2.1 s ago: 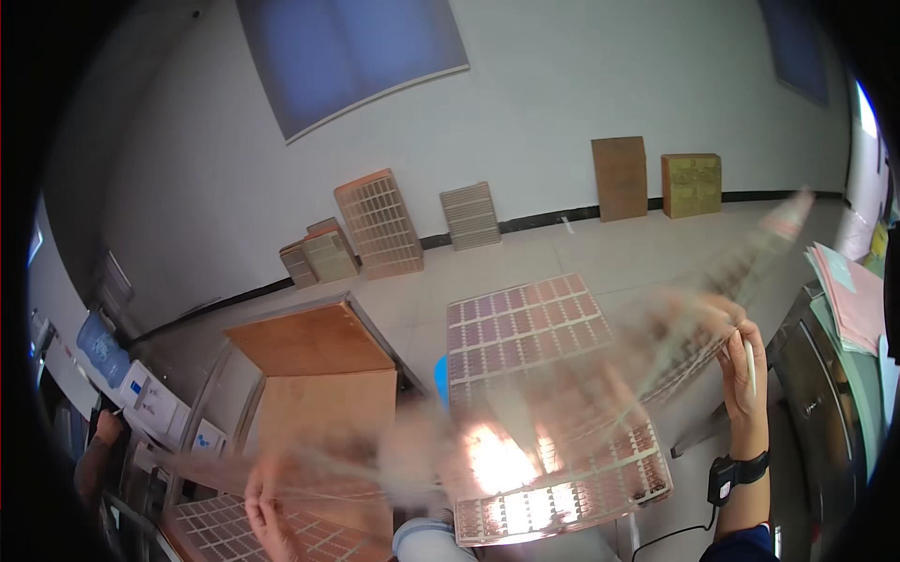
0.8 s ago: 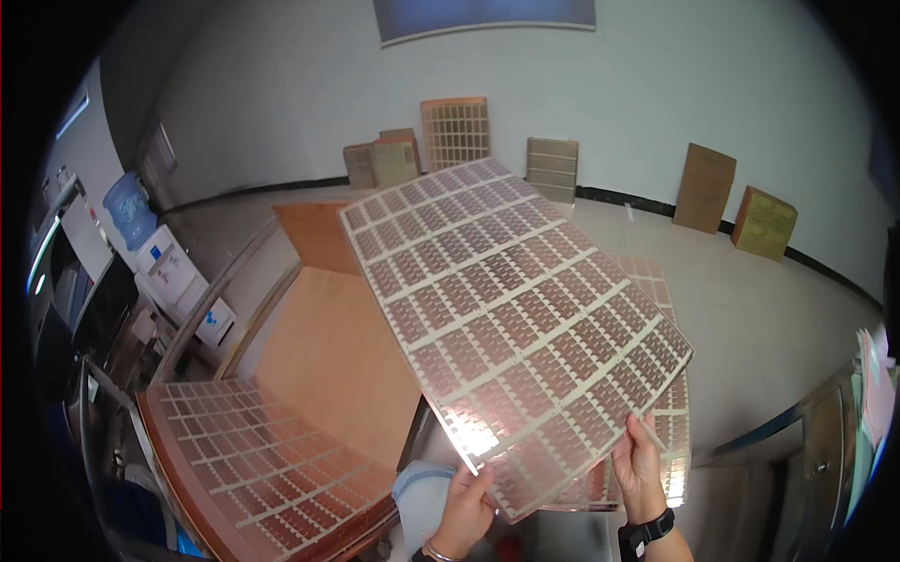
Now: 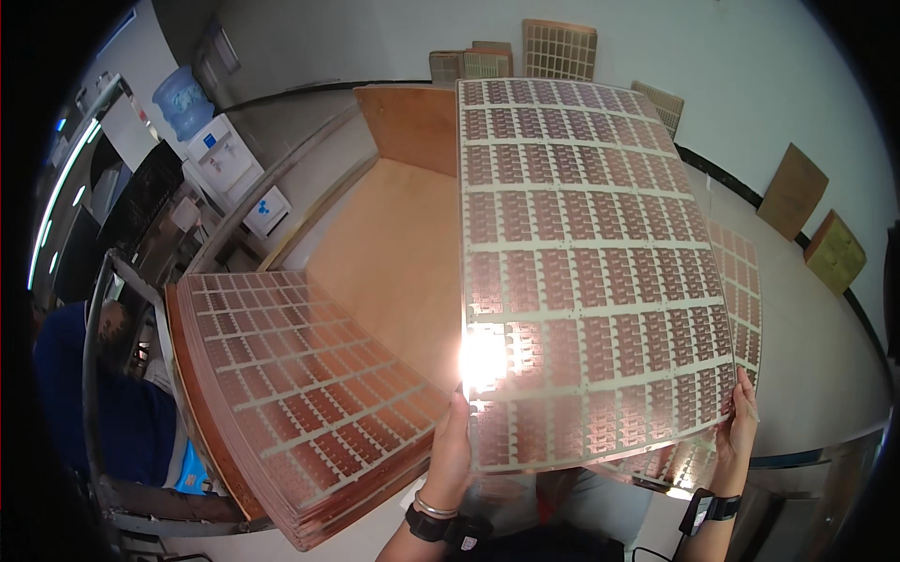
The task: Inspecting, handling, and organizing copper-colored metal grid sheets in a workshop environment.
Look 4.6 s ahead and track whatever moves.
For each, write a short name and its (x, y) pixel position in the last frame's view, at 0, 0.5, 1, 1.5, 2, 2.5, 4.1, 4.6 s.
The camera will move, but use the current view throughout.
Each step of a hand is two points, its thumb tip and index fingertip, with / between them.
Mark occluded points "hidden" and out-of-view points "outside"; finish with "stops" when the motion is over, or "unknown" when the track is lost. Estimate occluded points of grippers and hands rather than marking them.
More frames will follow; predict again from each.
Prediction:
copper grid sheet: (591, 264) (584, 265) (591, 265) (608, 270) (610, 270) (613, 272) (698, 303) (703, 318)
white pen: (751, 405) (750, 407) (752, 427) (744, 435) (743, 437) (742, 437) (761, 459) (757, 464)
left hand: (450, 395)/(483, 386) (449, 391)/(474, 399) (429, 383)/(439, 402) (413, 375)/(419, 399) (403, 372)/(411, 392) (396, 370)/(408, 387) (519, 419)/(517, 398) (534, 422)/(546, 404)
right hand: (738, 382)/(737, 366) (732, 387)/(728, 371) (737, 392)/(731, 370) (735, 400)/(729, 377) (736, 401)/(728, 380) (735, 403)/(725, 380) (762, 424)/(760, 403) (760, 426)/(755, 407)

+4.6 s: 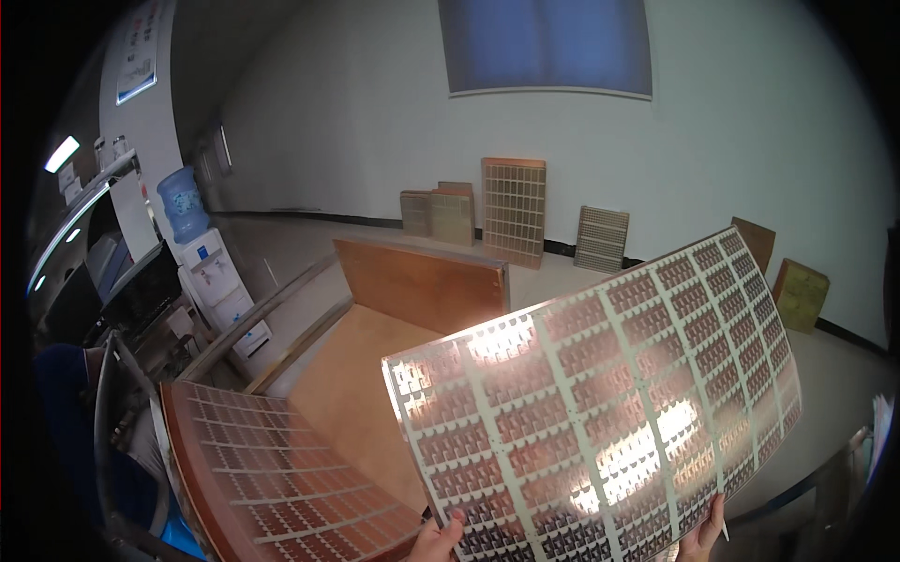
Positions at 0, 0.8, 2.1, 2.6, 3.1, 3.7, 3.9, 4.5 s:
copper grid sheet: (622, 421) (592, 425) (631, 430) (638, 420) (634, 432) (635, 498) (634, 474) (590, 435)
white pen: (724, 528) (783, 511) (783, 511) (772, 519) (788, 482) (778, 479) (774, 478) (763, 474)
left hand: (460, 523)/(474, 509) (391, 493)/(398, 496) (363, 490)/(377, 489) (367, 485)/(371, 482) (379, 493)/(384, 482) (371, 463)/(379, 454) (404, 460)/(414, 450) (467, 480)/(491, 470)
right hand: (719, 495)/(710, 481) (779, 472)/(776, 454) (777, 486)/(783, 455) (765, 496)/(777, 462) (774, 462)/(764, 467) (801, 420)/(794, 413) (789, 412)/(777, 404) (745, 448)/(731, 438)

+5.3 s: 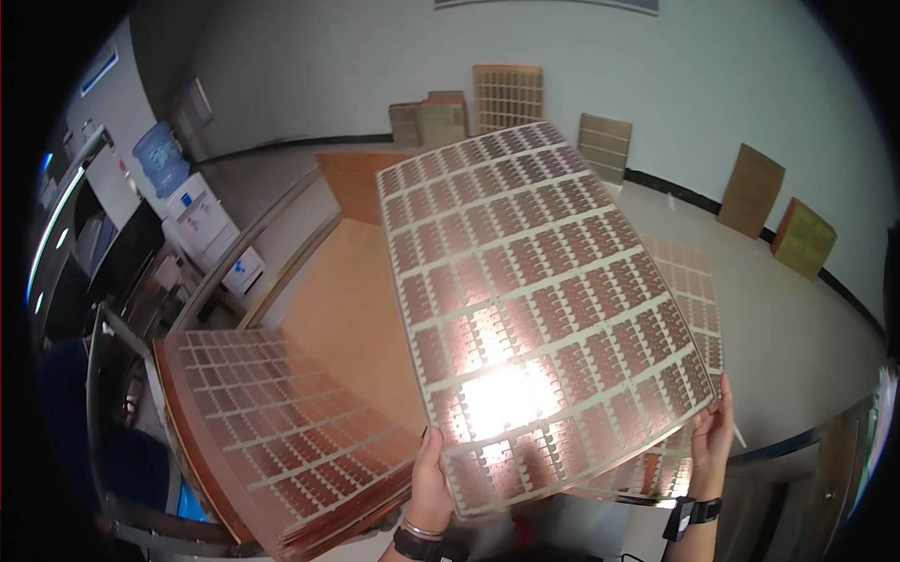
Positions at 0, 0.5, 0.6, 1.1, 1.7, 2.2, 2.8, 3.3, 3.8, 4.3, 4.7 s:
copper grid sheet: (534, 302) (520, 310) (518, 306) (512, 306) (586, 303) (600, 276) (595, 342) (647, 333) (662, 324) (629, 344) (642, 332)
white pen: (738, 434) (723, 424) (723, 427) (717, 438) (733, 444) (694, 445) (792, 457) (795, 468) (790, 474) (818, 429) (828, 411)
left hand: (437, 431)/(459, 416) (410, 424)/(436, 411) (407, 422)/(425, 410) (371, 424)/(391, 421) (360, 404)/(375, 391) (440, 423)/(454, 411) (362, 425)/(373, 430) (356, 424)/(368, 417) (361, 416)/(372, 411) (347, 416)/(344, 399) (317, 384)/(328, 372)
right hand: (725, 391)/(715, 372) (705, 393)/(702, 376) (702, 395)/(698, 377) (688, 414)/(674, 407) (720, 397)/(711, 382) (691, 409)/(685, 384) (791, 411)/(791, 391) (797, 429)/(803, 399) (793, 435)/(799, 403) (811, 397)/(798, 386) (823, 380)/(820, 366)

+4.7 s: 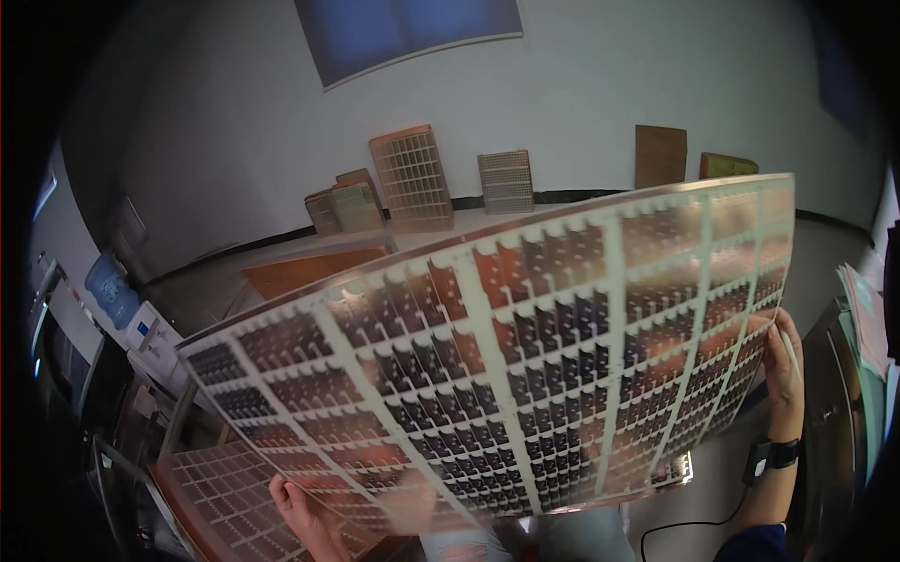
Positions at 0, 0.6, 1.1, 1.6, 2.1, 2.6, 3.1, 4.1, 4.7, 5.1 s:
copper grid sheet: (527, 372) (528, 418) (505, 395) (465, 383) (458, 391) (444, 369) (313, 411) (279, 508) stops
copper grid sheet: (672, 471) (672, 471) (672, 471) (672, 471) (672, 471) (672, 471) (672, 471) (672, 471) (579, 376) (582, 376)
white pen: (790, 354) (784, 364) (743, 392) (703, 436) (691, 459) (643, 402) (425, 422) (682, 415) (693, 447) (687, 448)
left hand: (285, 478)/(292, 466) (307, 475)/(317, 465) (364, 505)/(378, 489) (340, 512)/(349, 489) (346, 474)/(359, 454) (289, 491)/(301, 472) (368, 521)/(379, 505) (476, 486)/(476, 474) (486, 483)/(487, 474) (480, 477)/(481, 468)
right hand: (771, 329)/(764, 316) (751, 330)/(729, 326) (712, 369)/(690, 345) (674, 424)/(654, 389) (649, 457)/(636, 441) (599, 399)/(584, 381) (390, 419)/(393, 423) (662, 396)/(659, 384) (691, 436)/(697, 416) (684, 439)/(691, 418)

